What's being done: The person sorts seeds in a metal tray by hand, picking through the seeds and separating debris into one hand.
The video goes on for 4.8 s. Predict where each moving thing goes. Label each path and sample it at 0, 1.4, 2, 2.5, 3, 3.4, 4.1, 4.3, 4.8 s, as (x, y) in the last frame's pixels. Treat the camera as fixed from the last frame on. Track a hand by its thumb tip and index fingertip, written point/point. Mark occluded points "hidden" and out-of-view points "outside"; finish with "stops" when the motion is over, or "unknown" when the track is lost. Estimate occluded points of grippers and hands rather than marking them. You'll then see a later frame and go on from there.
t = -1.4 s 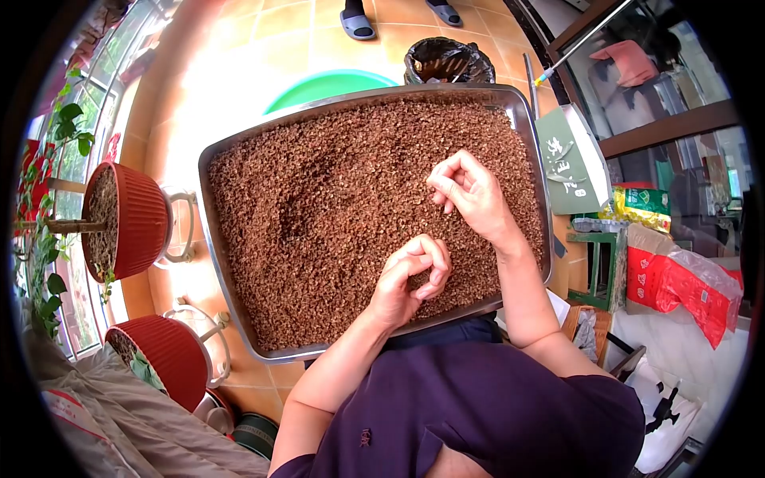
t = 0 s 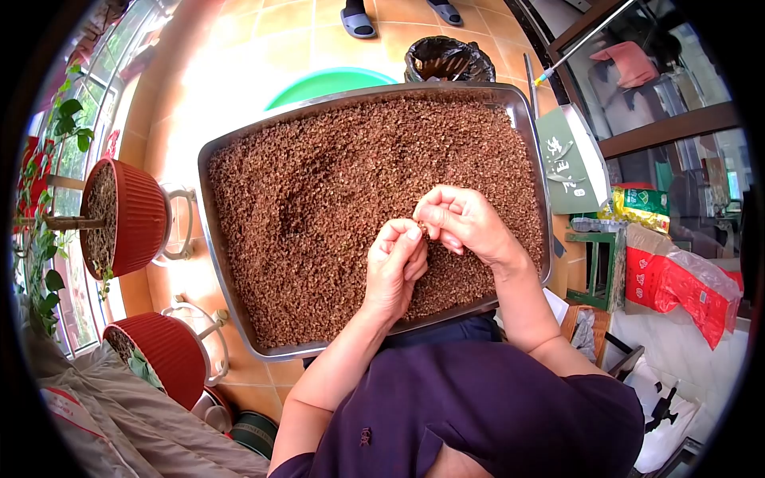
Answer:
small handful of seed debris: hidden (396, 272) hidden hidden hidden hidden (406, 275) (412, 278) hidden
left hand: (413, 228)/(417, 232) (387, 239)/(393, 263) (406, 224)/(413, 217) (401, 223)/(401, 223) (421, 234)/(420, 239) (424, 239)/(417, 243) (398, 243)/(405, 265) (408, 237)/(410, 268) (458, 295)/(441, 316)
right hand: (424, 208)/(418, 215) (392, 172)/(401, 167) (426, 200)/(430, 195) (423, 227)/(416, 212) (424, 234)/(421, 229) (427, 233)/(426, 229) (446, 230)/(449, 223) (518, 200)/(529, 184) (418, 226)/(409, 189)

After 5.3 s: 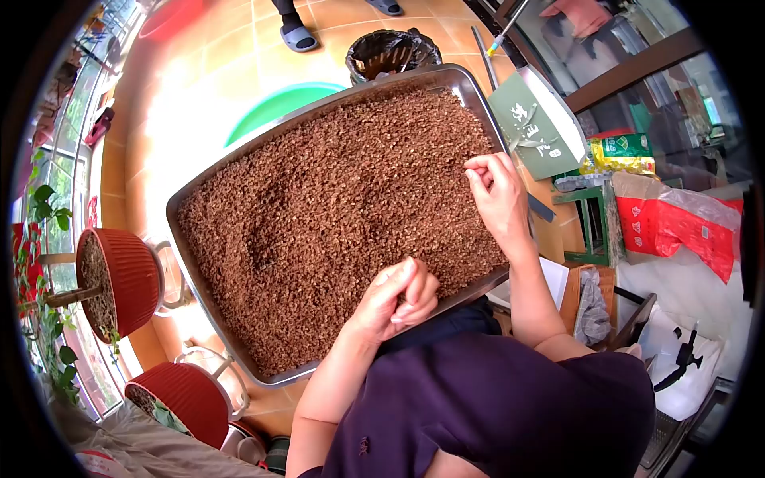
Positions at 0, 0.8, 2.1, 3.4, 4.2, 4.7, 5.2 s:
left hand: (405, 254)/(405, 300) (394, 237)/(395, 276) (379, 237)/(396, 278) (366, 234)/(394, 254) (392, 239)/(410, 230) (396, 239)/(414, 233) (397, 242)/(414, 253)
right hand: (470, 173)/(473, 166) (477, 172)/(479, 171) (396, 240)/(397, 236) (389, 244)/(389, 241) (487, 227)/(491, 220) (488, 198)/(481, 196) (444, 237)/(449, 225)

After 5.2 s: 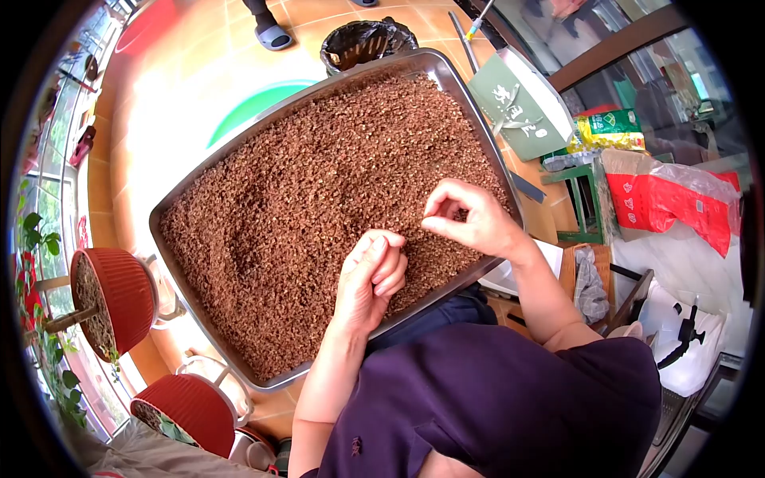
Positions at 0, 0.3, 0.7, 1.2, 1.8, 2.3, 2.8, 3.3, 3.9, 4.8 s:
left hand: (377, 236)/(396, 246) (380, 257)/(395, 289) (372, 254)/(387, 288) (355, 244)/(375, 266) (362, 238)/(372, 250) (359, 234)/(372, 236) (367, 241)/(372, 246) (351, 238)/(365, 257) (408, 281)/(412, 308) (397, 278)/(400, 312)
right hand: (427, 226)/(432, 214) (347, 196)/(355, 188) (358, 192)/(361, 193) (373, 199)/(373, 190) (380, 246)/(379, 237) (372, 238)/(367, 230) (378, 246)/(376, 234) (380, 218)/(384, 209) (345, 221)/(320, 204) (446, 114)/(450, 113)

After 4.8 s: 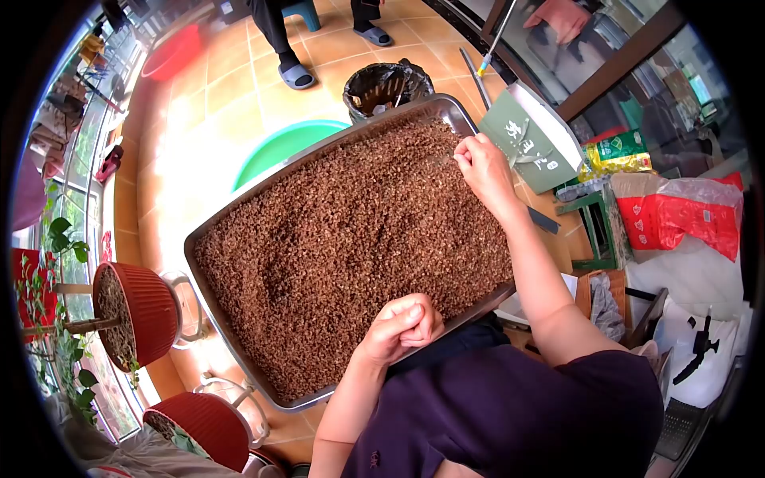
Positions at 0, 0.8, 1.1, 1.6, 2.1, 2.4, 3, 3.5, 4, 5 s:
left hand: (417, 305)/(419, 335) (404, 295)/(410, 325) (403, 289)/(410, 319) (398, 282)/(407, 311) (394, 270)/(414, 286) (387, 265)/(408, 278) (394, 269)/(403, 278) (386, 291)/(395, 300) (382, 287)/(395, 317) (389, 270)/(408, 284)
right hand: (460, 156)/(463, 155) (454, 171)/(458, 165) (447, 183)/(443, 174) (433, 197)/(422, 185) (412, 269)/(409, 262) (405, 272)/(401, 265) (405, 273)/(399, 265) (405, 211)/(408, 205) (400, 198)/(403, 198) (474, 198)/(478, 179)

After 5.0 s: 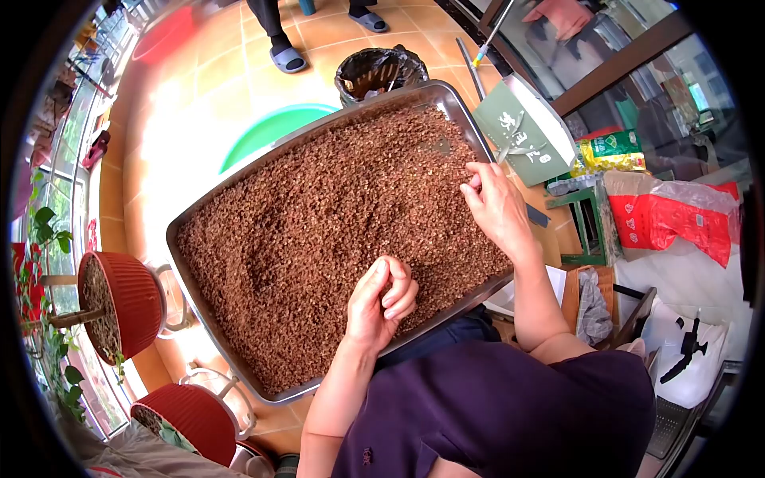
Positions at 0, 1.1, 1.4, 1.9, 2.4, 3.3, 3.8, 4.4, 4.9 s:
left hand: (378, 260)/(398, 275) (404, 296)/(416, 304) (411, 301)/(426, 308) (415, 305)/(430, 314) (412, 302)/(426, 310) (389, 265)/(392, 272) (361, 251)/(398, 275) (393, 267)/(412, 266) (368, 256)/(404, 271)
right hand: (467, 188)/(472, 169) (447, 156)/(453, 154) (438, 164)/(445, 162) (363, 231)/(362, 225) (396, 209)/(388, 208) (405, 268)/(406, 262) (405, 261)/(401, 253) (372, 209)/(371, 206) (400, 221)/(394, 216)

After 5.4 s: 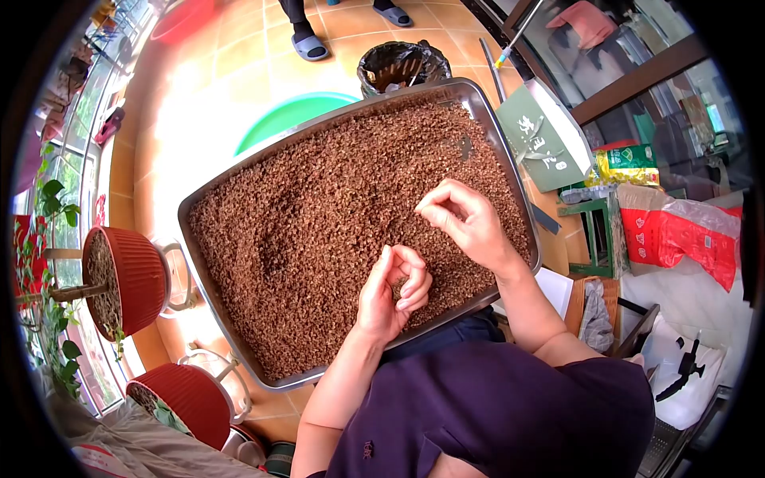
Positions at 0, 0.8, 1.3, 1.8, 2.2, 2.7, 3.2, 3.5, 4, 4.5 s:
small handful of seed debris: (398, 288) hidden hidden hidden hidden hidden hidden hidden (415, 299) (417, 301)
left hand: (381, 244)/(418, 264) (410, 265)/(423, 290) (432, 310)/(453, 325) (445, 330)/(458, 335) (442, 326)/(457, 328) (445, 331)/(458, 334) (442, 312)/(456, 322) (442, 308)/(456, 320) (419, 256)/(431, 294) (430, 270)/(433, 304)
right hand: (424, 215)/(421, 212) (360, 185)/(357, 151) (444, 209)/(449, 208) (410, 210)/(410, 201) (410, 197)/(409, 194) (449, 249)/(457, 243) (447, 217)/(452, 218) (458, 204)/(461, 203) (439, 224)/(442, 219) (440, 227)/(439, 220)

